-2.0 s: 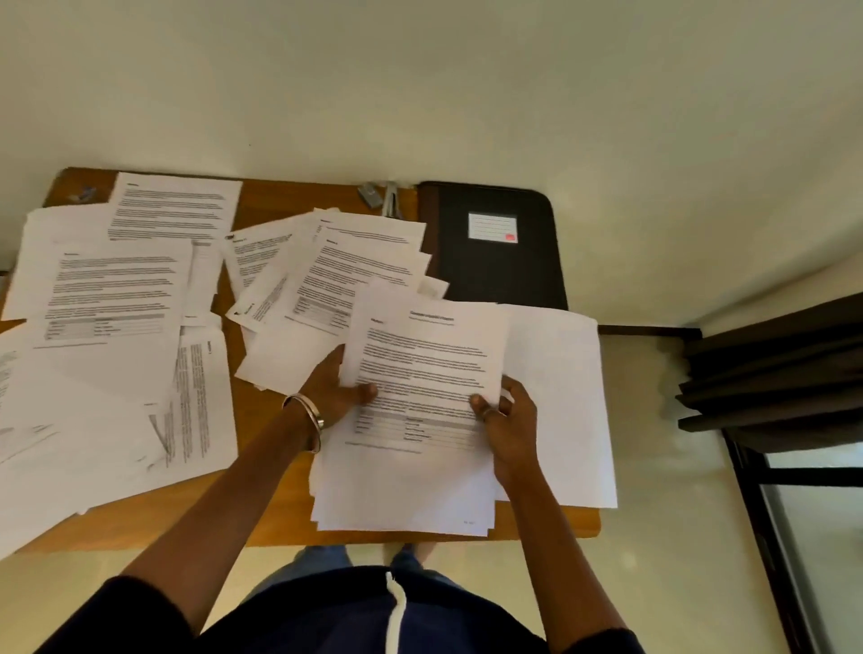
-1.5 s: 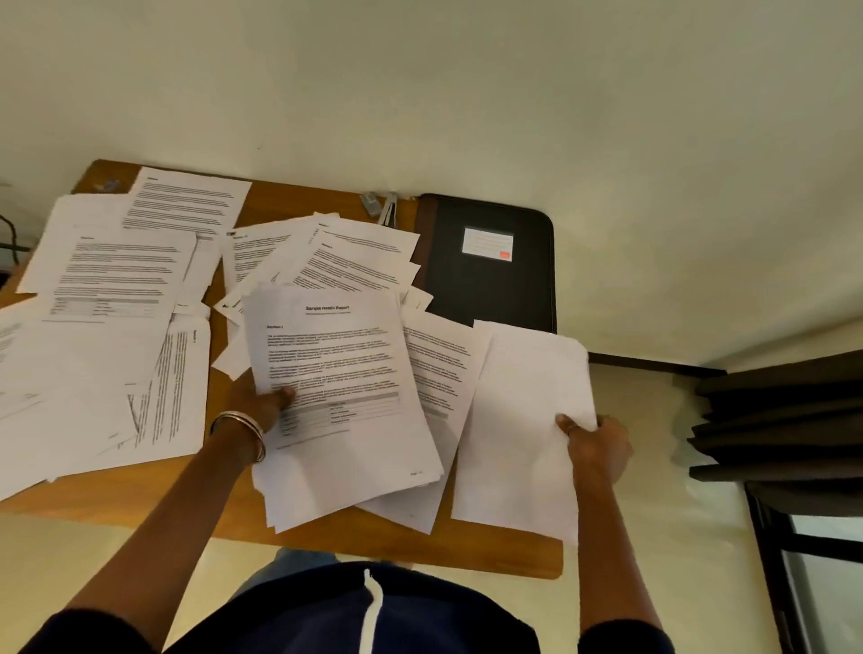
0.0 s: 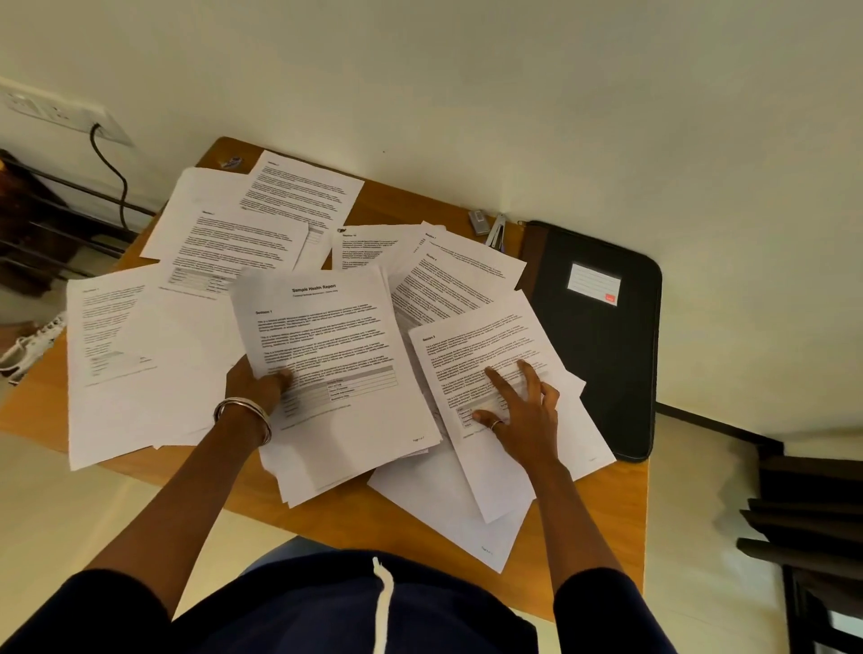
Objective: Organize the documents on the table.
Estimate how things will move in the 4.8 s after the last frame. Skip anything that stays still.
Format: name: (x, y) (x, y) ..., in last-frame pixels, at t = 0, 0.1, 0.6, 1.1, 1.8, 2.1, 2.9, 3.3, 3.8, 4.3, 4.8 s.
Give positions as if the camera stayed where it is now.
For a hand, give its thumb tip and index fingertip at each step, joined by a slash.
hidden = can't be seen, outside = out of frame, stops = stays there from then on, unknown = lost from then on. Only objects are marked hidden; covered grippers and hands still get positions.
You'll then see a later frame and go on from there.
stack of printed pages titled Sample Health Report: (337, 380) (339, 371) (372, 375) (402, 380) (419, 277) (403, 262) (398, 280) (384, 268) (410, 261) (392, 288) (387, 278)
printed sheet with blank back: (491, 402) (493, 402) (503, 404) (512, 379) hidden hidden hidden hidden hidden hidden hidden
right hand: (472, 410)/(491, 373) (486, 392)/(510, 362) (542, 391)/(579, 374) (562, 373)/(564, 370) (466, 304)/(488, 281) (443, 308)/(471, 281) (443, 343)/(464, 326) (450, 332)/(464, 317) (441, 339)/(458, 315) (429, 343)/(454, 322) (451, 321)/(459, 307)

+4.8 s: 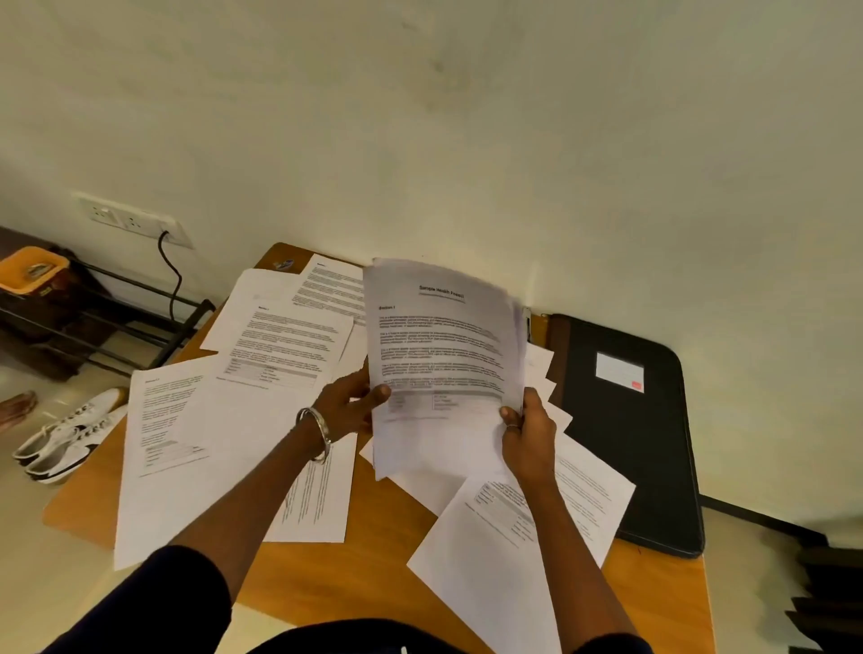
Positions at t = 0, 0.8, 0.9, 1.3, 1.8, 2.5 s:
stack of printed pages titled Sample Health Report: (442, 371) (467, 478) (471, 486) (473, 494) (460, 477) (411, 441)
left hand: (398, 385)/(391, 372) (428, 439)/(429, 421) (432, 449)/(433, 431) (434, 457)/(435, 444) (429, 445)/(424, 432) (380, 407)/(379, 400)
right hand: (500, 410)/(505, 396) (548, 421)/(546, 415) (562, 405)/(557, 401) (571, 399)/(552, 404) (552, 386)/(538, 389) (464, 413)/(461, 408)

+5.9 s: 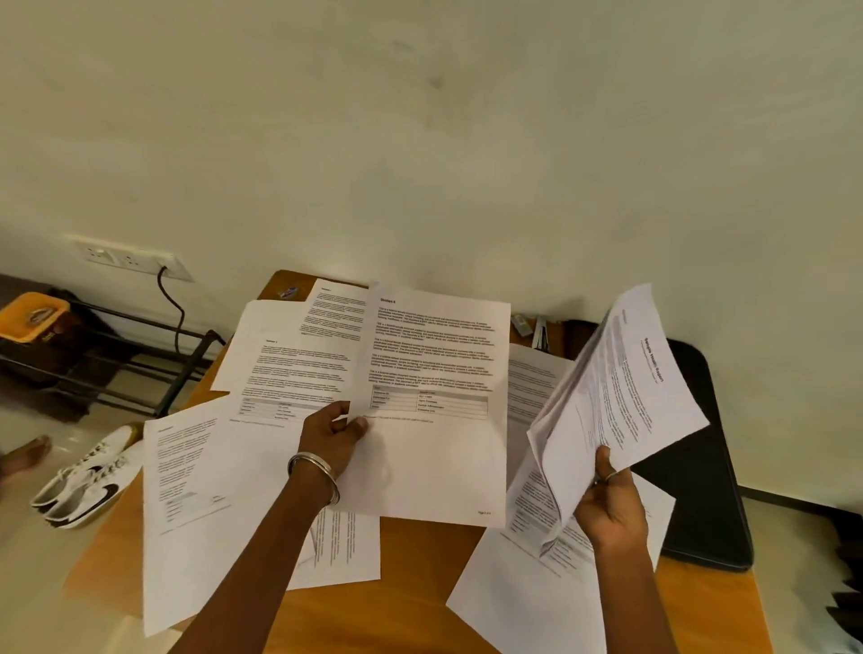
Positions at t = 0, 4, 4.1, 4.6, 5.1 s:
stack of printed pages titled Sample Health Report: (614, 405) (553, 424) (524, 434) (519, 477) (483, 381)
printed sheet with text and table: (535, 398) (433, 411) (440, 391) hidden hidden
left hand: (366, 421)/(362, 406) (423, 412)/(399, 365) (438, 417)/(425, 369) (455, 435)/(463, 425) (439, 412)/(417, 398)
right hand: (601, 455)/(594, 444) (576, 443)/(577, 428) (569, 443)/(573, 425) (564, 487)/(565, 466) (540, 415)/(554, 395)

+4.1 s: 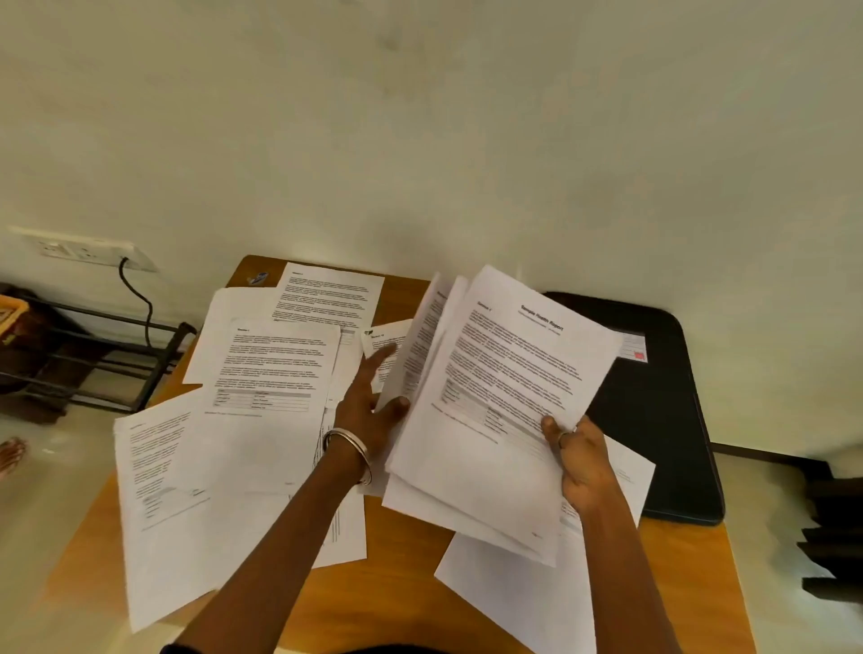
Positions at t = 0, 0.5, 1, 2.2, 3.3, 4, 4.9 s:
stack of printed pages titled Sample Health Report: (502, 409) (497, 452) (456, 358) (460, 365) (413, 472) (433, 487) (459, 473)
faintly printed sheet: (533, 583) (533, 583) (533, 583) (533, 583) (611, 587) (624, 573) hidden
left hand: (413, 398)/(398, 350) (431, 415)/(438, 404) (413, 393)/(391, 380) (385, 418)/(382, 402) (372, 475)/(364, 454) (392, 487)/(382, 468) (463, 481)/(479, 490)
right hand: (545, 415)/(549, 397) (542, 458)/(542, 438) (514, 390)/(528, 369) (530, 419)/(534, 407) (555, 476)/(575, 446) (582, 498)/(600, 469) unknown

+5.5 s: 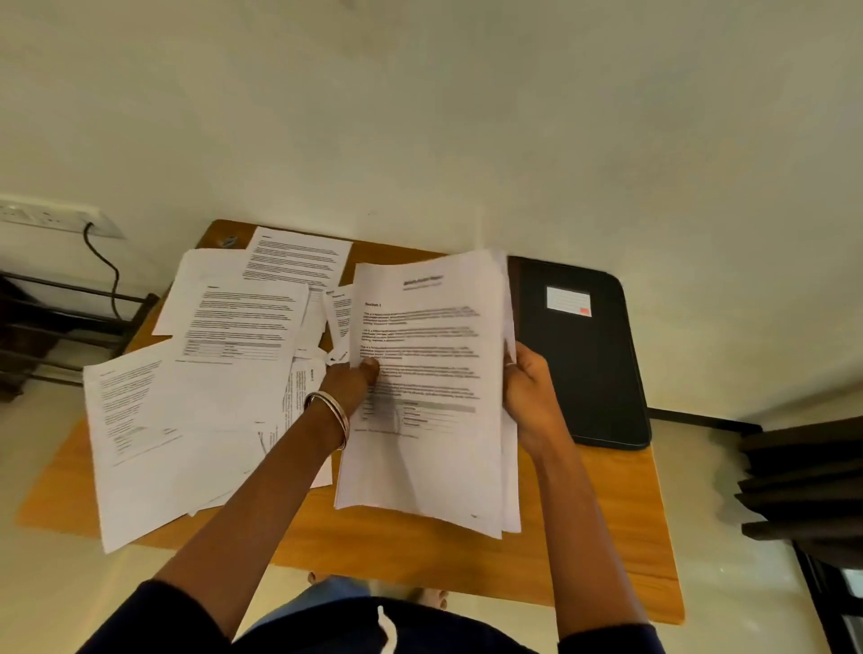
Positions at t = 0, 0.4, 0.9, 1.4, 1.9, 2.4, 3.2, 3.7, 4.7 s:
stack of printed pages titled Sample Health Report: (427, 388) (408, 328) (406, 325) (348, 401) (277, 407) (297, 413) (287, 383) (301, 373) (411, 323)
printed sheet with small corner dot: (463, 370) (463, 370) (463, 370) (463, 370) (444, 396) (438, 398) (432, 411) (410, 376) hidden
left hand: (372, 357)/(367, 359) (343, 325)/(303, 279) (337, 351)/(335, 330) (290, 390)/(293, 374) (213, 409)/(208, 394) (240, 405)/(239, 393) (278, 388)/(290, 381) (310, 364)/(317, 362) (346, 343)/(331, 327)
right hand: (494, 342)/(477, 343) (467, 341)/(482, 319) (456, 370)/(469, 352) (415, 372)/(409, 363) (387, 454)/(407, 423) (387, 418)/(401, 391) (452, 386)/(482, 373) (451, 349)/(454, 345) (448, 356)/(469, 325)

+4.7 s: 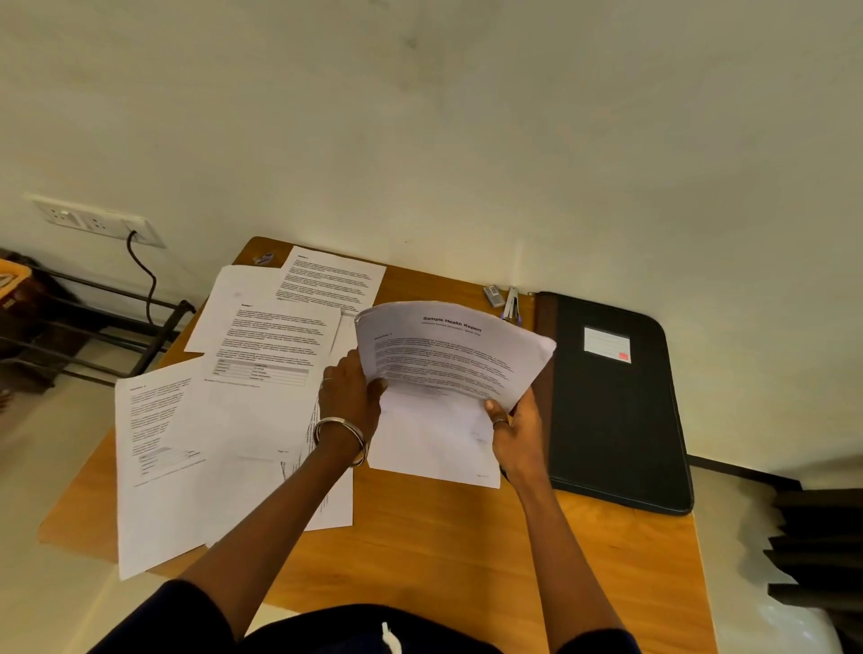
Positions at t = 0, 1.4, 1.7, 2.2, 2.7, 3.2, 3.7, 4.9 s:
stack of printed pages titled Sample Health Report: (448, 364) (546, 378) (546, 379) (481, 393) (452, 399) (465, 358) (445, 362) (448, 360)
printed sheet with black corner mark: (431, 445) (438, 395) (441, 397) (402, 372) hidden hidden hidden hidden
left hand: (380, 380)/(366, 362) (387, 402)/(380, 393) (412, 398)/(380, 380) (393, 391)/(406, 352) (412, 387)/(411, 362) (398, 366)/(399, 347) (383, 373)/(374, 352) (367, 403)/(368, 388)
right hand: (484, 402)/(507, 370) (546, 421)/(551, 407) (543, 419)/(547, 407) (512, 414)/(511, 398) (499, 406)/(498, 401) (487, 399)/(498, 367) (485, 388)/(496, 365) (488, 420)/(505, 390)

